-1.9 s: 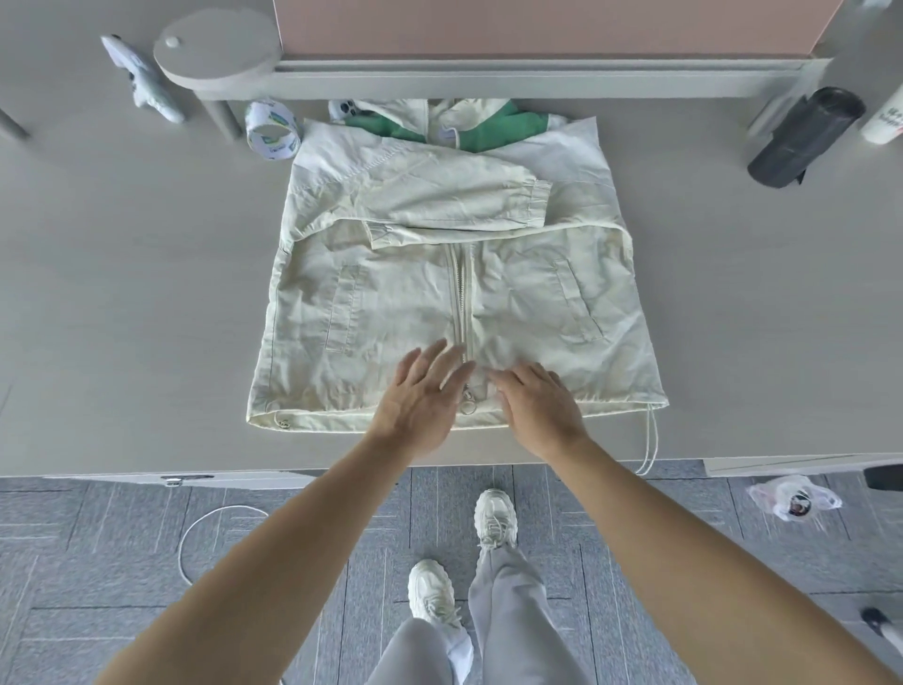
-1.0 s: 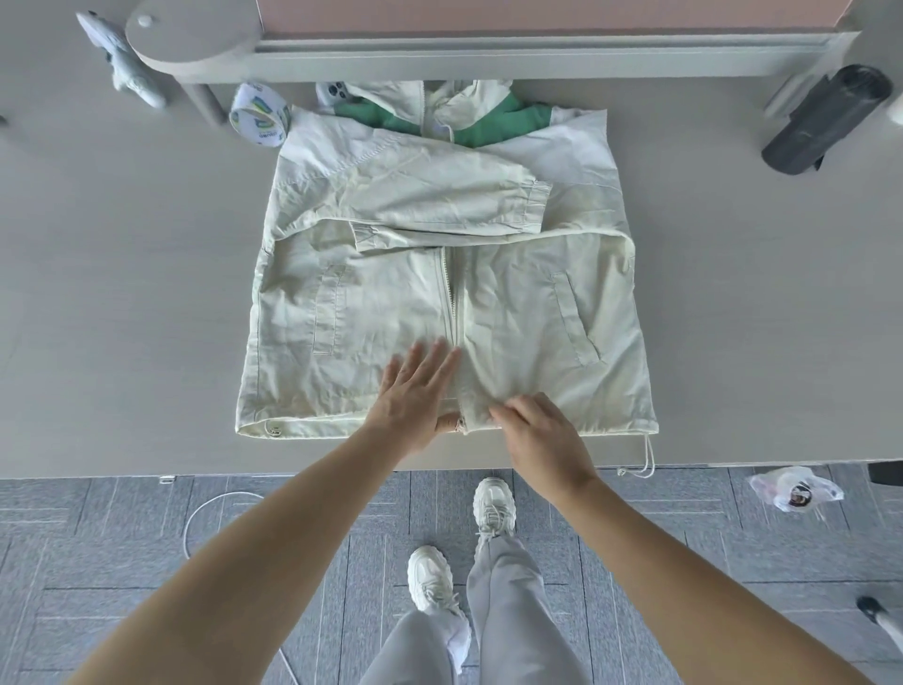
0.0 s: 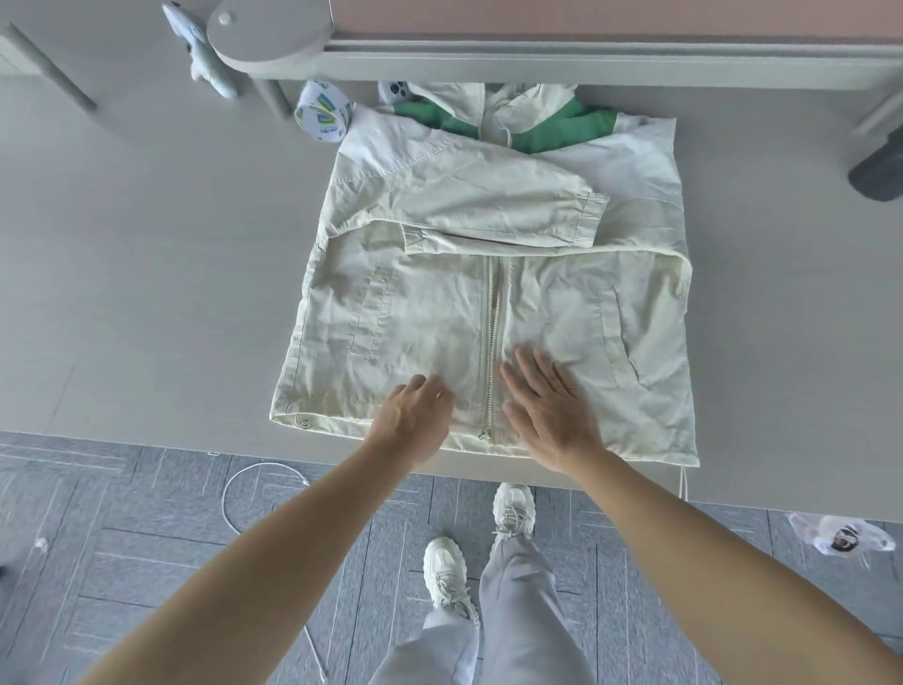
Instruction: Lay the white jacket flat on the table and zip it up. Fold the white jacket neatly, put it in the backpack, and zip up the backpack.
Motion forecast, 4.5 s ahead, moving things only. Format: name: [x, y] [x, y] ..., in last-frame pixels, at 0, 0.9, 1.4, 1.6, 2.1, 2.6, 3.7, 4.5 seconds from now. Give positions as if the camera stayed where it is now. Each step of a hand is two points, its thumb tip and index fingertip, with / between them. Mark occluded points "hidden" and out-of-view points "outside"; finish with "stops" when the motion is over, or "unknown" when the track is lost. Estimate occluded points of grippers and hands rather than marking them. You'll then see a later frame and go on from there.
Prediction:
left hand: [445, 405]/[450, 392] [451, 457]/[454, 418] [474, 408]/[481, 365] [483, 397]/[479, 354] [495, 360]/[486, 328] [489, 286]/[483, 271] [492, 173]/[470, 180] [490, 166]/[466, 175]
right hand: [508, 399]/[506, 360] [504, 391]/[502, 354] [513, 444]/[514, 434] [516, 443]/[514, 445] [524, 356]/[516, 349] [524, 285]/[522, 295] [503, 176]/[520, 188] [502, 158]/[505, 182]

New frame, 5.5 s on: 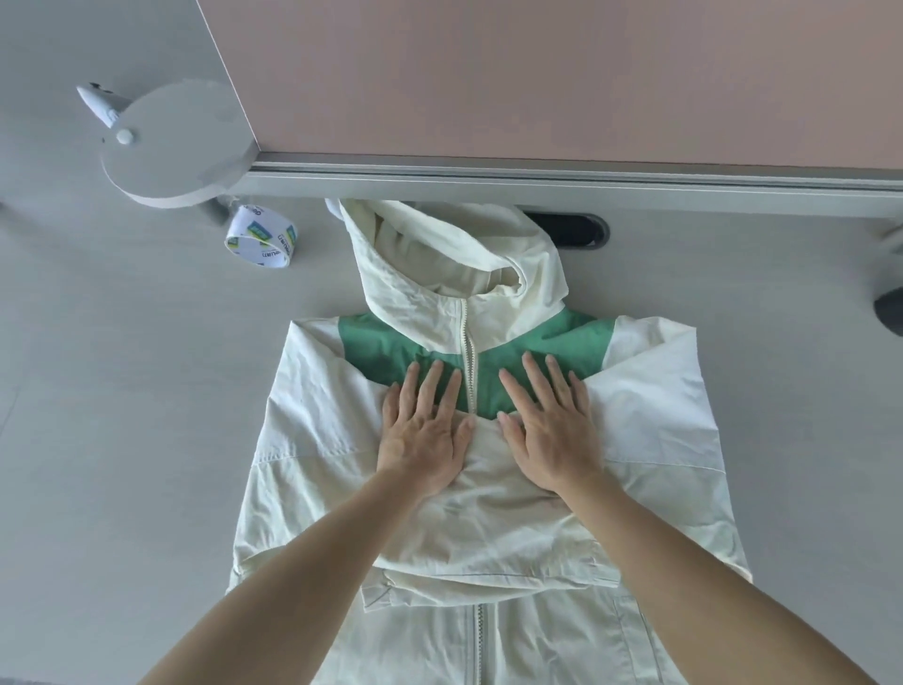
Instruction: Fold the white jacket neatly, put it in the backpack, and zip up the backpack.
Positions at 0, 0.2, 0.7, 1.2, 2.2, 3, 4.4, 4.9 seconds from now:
white hooded jacket with green panels: [483, 494] [484, 500] [485, 482] [503, 490] [469, 569] [484, 493] [482, 500] [494, 445]
left hand: [470, 412]/[453, 366] [467, 406]/[452, 363] [402, 330]/[386, 310] [443, 261]/[433, 249] [315, 420]/[317, 439] [392, 386]/[413, 366] [363, 353]/[376, 317] [350, 286]/[362, 280]
right hand: [507, 413]/[509, 374] [510, 363]/[530, 340] [513, 249]/[494, 247] [589, 357]/[578, 354] [614, 415]/[606, 434] [575, 347]/[551, 358] [616, 356]/[599, 308] [675, 327]/[650, 304]

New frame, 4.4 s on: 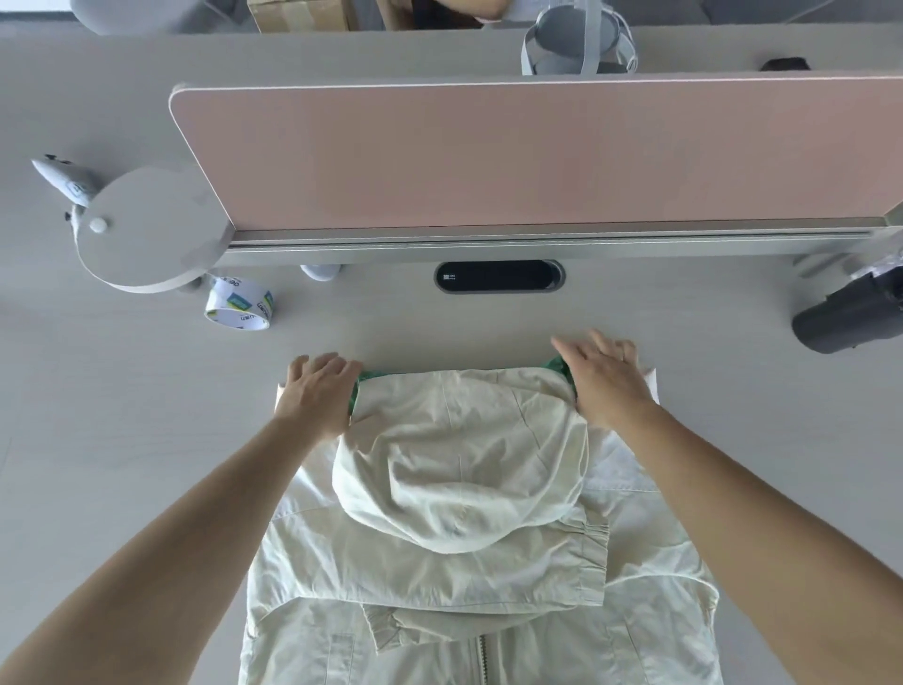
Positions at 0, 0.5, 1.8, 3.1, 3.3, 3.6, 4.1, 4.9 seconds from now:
white hooded jacket with green panels: [473, 537] [479, 485] [490, 504] [493, 514] [499, 518] stops
left hand: [349, 407]/[358, 371] [331, 345]/[342, 338] [433, 370]/[379, 338] [367, 399]/[361, 398] [411, 441]/[401, 357] [422, 429]/[436, 402] [388, 439]/[408, 431] [388, 466]/[390, 463]
right hand: [580, 390]/[562, 347] [628, 361]/[605, 343] [552, 342]/[557, 336] [593, 386]/[573, 382] [615, 389]/[603, 365] [582, 404]/[571, 361] [563, 446]/[583, 397] [618, 382]/[625, 367]

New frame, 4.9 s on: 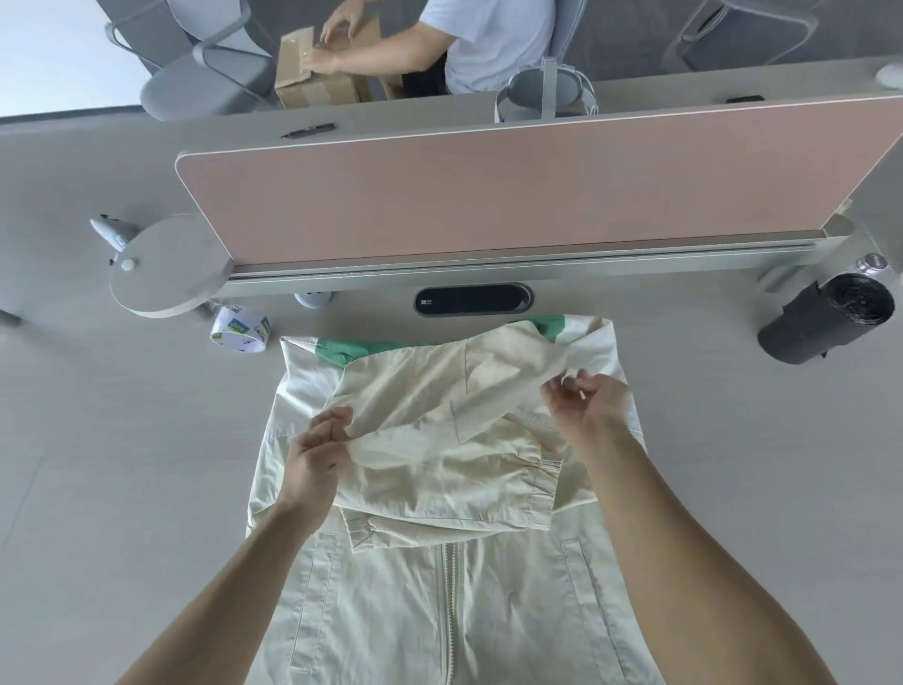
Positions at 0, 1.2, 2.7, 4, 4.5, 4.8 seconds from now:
white hooded jacket with green panels: [449, 514] [450, 502] [448, 485] [451, 491] [451, 516] [452, 522]
left hand: [346, 462]/[345, 457] [328, 410]/[331, 378] [345, 337]/[334, 355] [429, 450]/[405, 391] [439, 543]/[431, 465] [439, 538]/[425, 474]
right hand: [567, 389]/[574, 375] [554, 414]/[547, 400] [545, 348]/[543, 357] [453, 448]/[479, 387] [456, 535]/[445, 470] [460, 533]/[452, 474]

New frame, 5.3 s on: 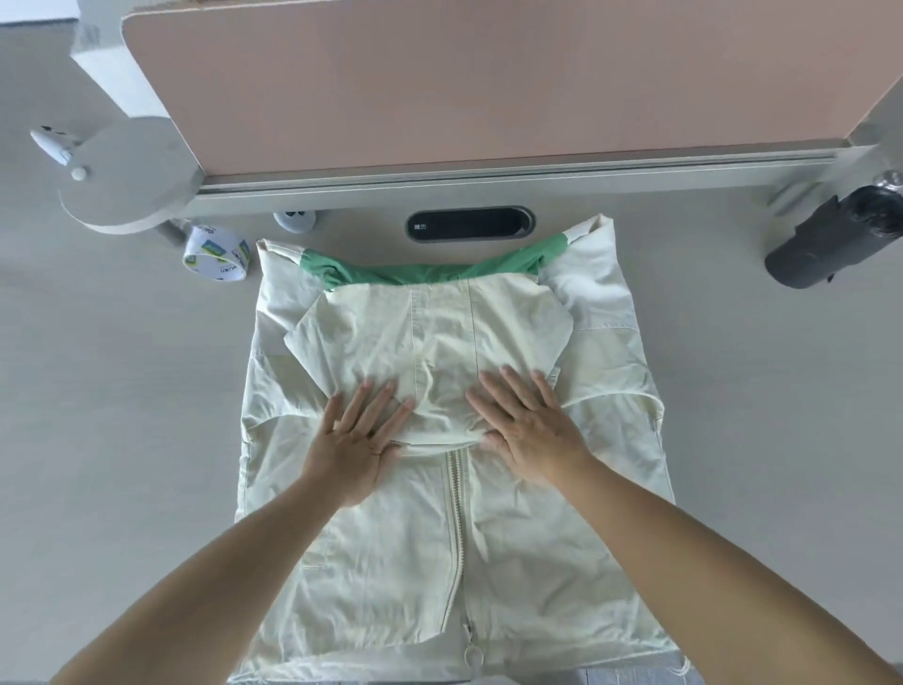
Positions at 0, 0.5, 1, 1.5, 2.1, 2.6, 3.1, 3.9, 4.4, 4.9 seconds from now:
white hooded jacket with green panels: [454, 459] [445, 473] [447, 468] [456, 468] [448, 486] [423, 470] [409, 475] [431, 582] [469, 463] [479, 425]
left hand: [397, 436]/[404, 393] [415, 653]/[430, 588] [454, 664]/[458, 614] outside/[440, 657] [298, 653]/[315, 643] [243, 613]/[269, 582] [219, 593]/[244, 568] [179, 545]/[194, 533] [283, 389]/[322, 365] [340, 339]/[357, 327]
right hand: [486, 432]/[479, 393] [486, 597]/[475, 538] [487, 666]/[493, 627] [556, 683]/[528, 652] [665, 684]/[636, 669] [663, 626]/[636, 579] [691, 645]/[657, 587] outside/[793, 653] [651, 377]/[627, 359] [563, 373]/[582, 351]

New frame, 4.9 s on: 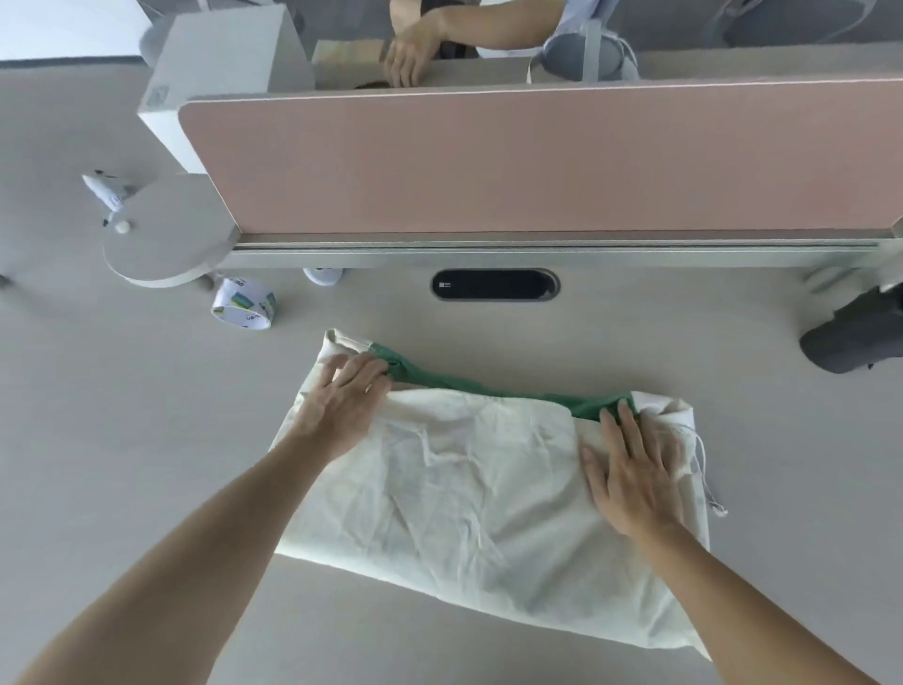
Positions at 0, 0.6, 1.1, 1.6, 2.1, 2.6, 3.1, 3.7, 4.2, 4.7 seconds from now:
white hooded jacket with green panels: [494, 497] [505, 496] [505, 482] [507, 474] [512, 477] [505, 477] [513, 487] [429, 526] [399, 516] [444, 406]
left hand: [359, 399]/[376, 386] [410, 399]/[393, 387] [394, 390]/[363, 400] [384, 374]/[357, 392] [502, 402]/[486, 364] [538, 396]/[516, 352] [540, 401]/[502, 386] [450, 388]/[439, 401] [308, 364]/[294, 355] [238, 251]/[248, 223]
right hand: [585, 451]/[605, 424] [623, 410]/[644, 421] [599, 367]/[629, 385] [613, 358]/[626, 364] [538, 406]/[542, 374] [601, 377]/[608, 351] [630, 423]/[653, 394] [490, 536]/[488, 532] [512, 385]/[561, 373] [723, 223]/[714, 228]

